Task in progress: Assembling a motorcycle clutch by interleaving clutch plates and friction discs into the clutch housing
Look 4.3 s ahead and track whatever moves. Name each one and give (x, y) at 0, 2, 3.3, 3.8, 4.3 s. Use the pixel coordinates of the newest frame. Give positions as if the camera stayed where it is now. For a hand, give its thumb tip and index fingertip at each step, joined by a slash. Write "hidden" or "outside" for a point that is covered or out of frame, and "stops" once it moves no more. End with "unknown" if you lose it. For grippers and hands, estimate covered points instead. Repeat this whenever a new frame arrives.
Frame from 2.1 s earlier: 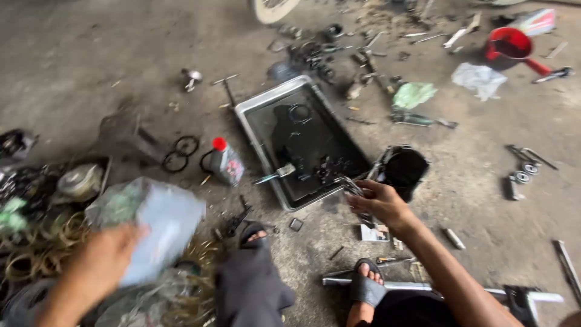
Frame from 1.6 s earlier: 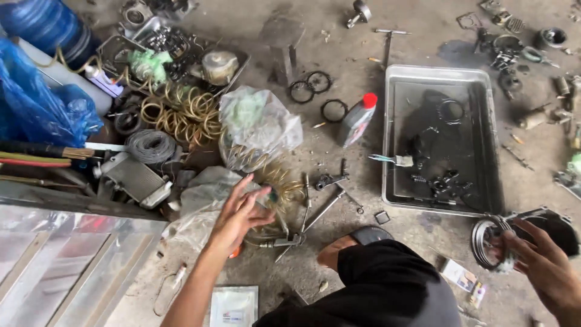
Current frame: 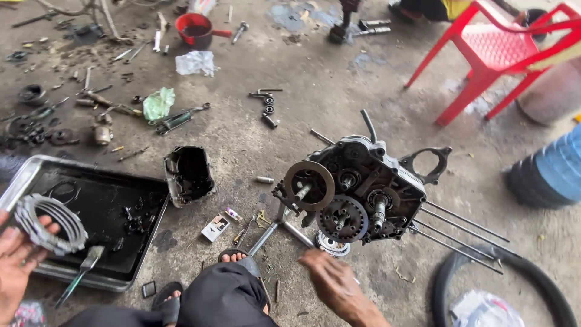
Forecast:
stack of clutch friction discs: (52, 223) (95, 318) hidden hidden hidden
splined clutch hub with four holes: (343, 219) (202, 286) (208, 296) stops
stack of steel clutch plates: (333, 243) (333, 243) (333, 243) (326, 241) (299, 275)
left hand: (12, 234)/(14, 210) outside/(126, 326) unknown
right hand: (308, 271)/(299, 260) (218, 262)/(190, 273) (284, 266)/(283, 269) (327, 255)/(326, 240) (320, 278)/(323, 266)

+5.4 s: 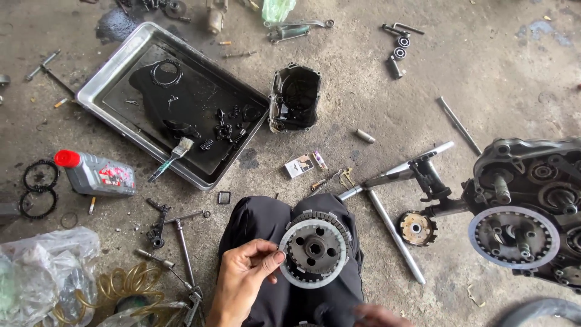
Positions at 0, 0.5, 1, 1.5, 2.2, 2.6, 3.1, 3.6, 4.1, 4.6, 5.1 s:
stack of steel clutch plates: hidden (324, 319) (324, 319) (324, 319) (324, 319) (324, 319) (324, 319) (324, 319) outside outside outside
toothed steel clutch plate: (312, 253) (320, 243) (320, 242) (320, 241) (318, 238) (319, 238) (319, 238) (318, 237) hidden hidden hidden
left hand: (283, 257)/(284, 255) (291, 249)/(285, 232) (301, 258)/(292, 240) (299, 259)/(290, 242) (300, 261)/(292, 246) (302, 265)/(294, 250) (303, 266)/(295, 251) (304, 268)/(296, 253) outside outside outside/(265, 325)
right hand: (374, 316)/(376, 286) (359, 294)/(362, 271) (353, 255)/(357, 237) (351, 252)/(354, 241) (351, 249)/(354, 240) (351, 250)/(355, 238) (352, 248)/(356, 236) (352, 249)/(358, 237) outside/(303, 320) outside (347, 319)/(343, 291)

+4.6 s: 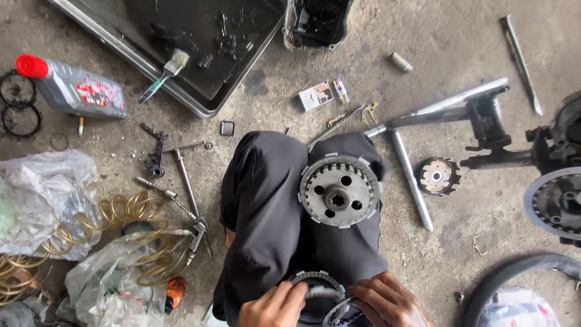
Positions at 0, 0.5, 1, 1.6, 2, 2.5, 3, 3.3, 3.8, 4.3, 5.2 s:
stack of clutch friction discs: (313, 296) (312, 297) (312, 297) (312, 297) (313, 286) (307, 308) (307, 308) (307, 308) (307, 308) (307, 308) (316, 294)
stack of steel clutch plates: (343, 313) (358, 301) (358, 301) (358, 301) (353, 304) (344, 307) (344, 307) hidden hidden hidden (327, 302)
tabbed clutch friction disc: hidden (319, 290) (341, 196) (340, 190) (340, 190) (340, 190) hidden hidden hidden hidden hidden
toothed steel clutch plate: hidden hidden hidden hidden (350, 302) (360, 273) (341, 198) (339, 197) (338, 196) (340, 198) hidden
left hand: (297, 294)/(304, 285) (281, 290)/(277, 280) (306, 189)/(302, 175) (327, 216)/(321, 210) (339, 289)/(333, 277) (325, 283)/(300, 242) (350, 240)/(320, 183) (351, 235)/(320, 180) (351, 236)/(322, 182) (350, 233)/(320, 181) (295, 273)/(308, 266)
right hand: (353, 304)/(349, 286) (370, 280)/(366, 248) (379, 220)/(385, 201) (376, 257)/(379, 250) (369, 299)/(373, 294) (403, 276)/(402, 262) (373, 192)/(382, 173) (370, 189)/(381, 175) (372, 190)/(381, 176) (375, 193)/(383, 181) (330, 278)/(328, 258)

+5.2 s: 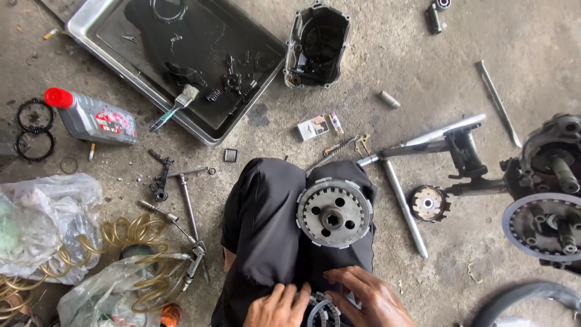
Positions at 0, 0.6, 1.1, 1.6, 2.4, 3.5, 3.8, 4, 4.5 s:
stack of steel clutch plates: (324, 315) (344, 314) (344, 314) hidden hidden hidden hidden hidden hidden
tabbed clutch friction disc: hidden (320, 252) (340, 218) (337, 207) hidden hidden hidden hidden hidden
toothed steel clutch plate: hidden hidden hidden (338, 316) (333, 218) (337, 214) (338, 214) (338, 213) hidden
left hand: (293, 291)/(305, 284) (282, 251)/(269, 246) (337, 240)/(320, 201) (320, 267)/(307, 237) (326, 259)/(297, 212) (354, 247)/(325, 193) (359, 247)/(326, 197) (359, 246)/(329, 194) (352, 251)/(329, 201)
right hand: (327, 295)/(325, 275) (362, 267)/(364, 240) (369, 240)/(377, 223) (355, 298)/(355, 298) (369, 269)/(358, 253) (372, 225)/(373, 206) (374, 222)/(373, 203) (373, 221)/(373, 203) (366, 252)/(369, 216)

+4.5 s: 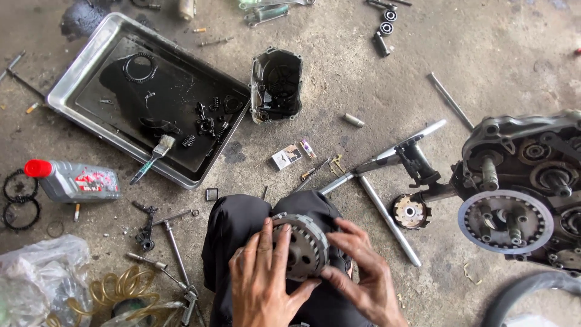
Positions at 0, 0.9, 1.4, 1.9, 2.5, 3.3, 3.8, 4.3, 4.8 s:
splined clutch hub with four holes: (298, 248) (280, 270) (291, 259) (299, 247) (299, 247) (302, 246) (299, 252) (291, 272) (312, 264)
tabbed clutch friction disc: outside outside outside outside (281, 262) (299, 247) hidden hidden hidden
left hand: (318, 274)/(286, 229) (293, 302)/(258, 249) (307, 301)/(273, 248) outside/(291, 318) (260, 265)/(252, 254) (310, 281)/(292, 226) (319, 283)/(298, 227) (310, 321)/(269, 254) (314, 307)/(292, 238)
right hand: (324, 274)/(325, 238) (289, 313)/(299, 280) (307, 280)/(318, 262) (336, 251)/(343, 233) (350, 263)/(352, 242) (333, 256)/(344, 224) (324, 279)/(332, 235) outside/(311, 296) (318, 320)/(312, 264)

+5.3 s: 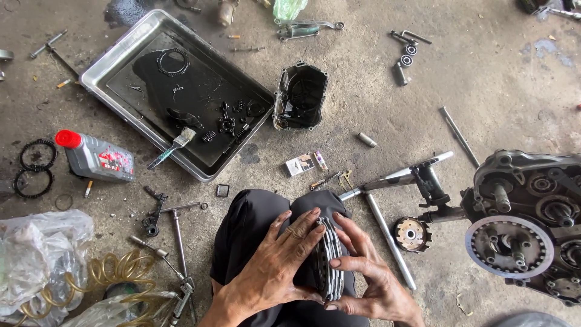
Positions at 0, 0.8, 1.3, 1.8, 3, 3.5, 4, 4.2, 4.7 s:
splined clutch hub with four holes: (327, 260) (343, 255) (332, 302) (419, 292) (400, 309) (400, 307) (395, 308) (394, 306) (399, 302)
clutch pressure plate with posts: (509, 247) (509, 247) (509, 247) (509, 247) (485, 307) (439, 308) (435, 318) (433, 322) (426, 309)
left hand: (328, 299)/(323, 228) (327, 300)/(330, 230) (320, 289)/(333, 278) (364, 268)/(367, 240) (440, 313)/(439, 308) (388, 321)/(400, 321) unknown
right hand: (331, 308)/(330, 267) (345, 279)/(338, 210) unknown

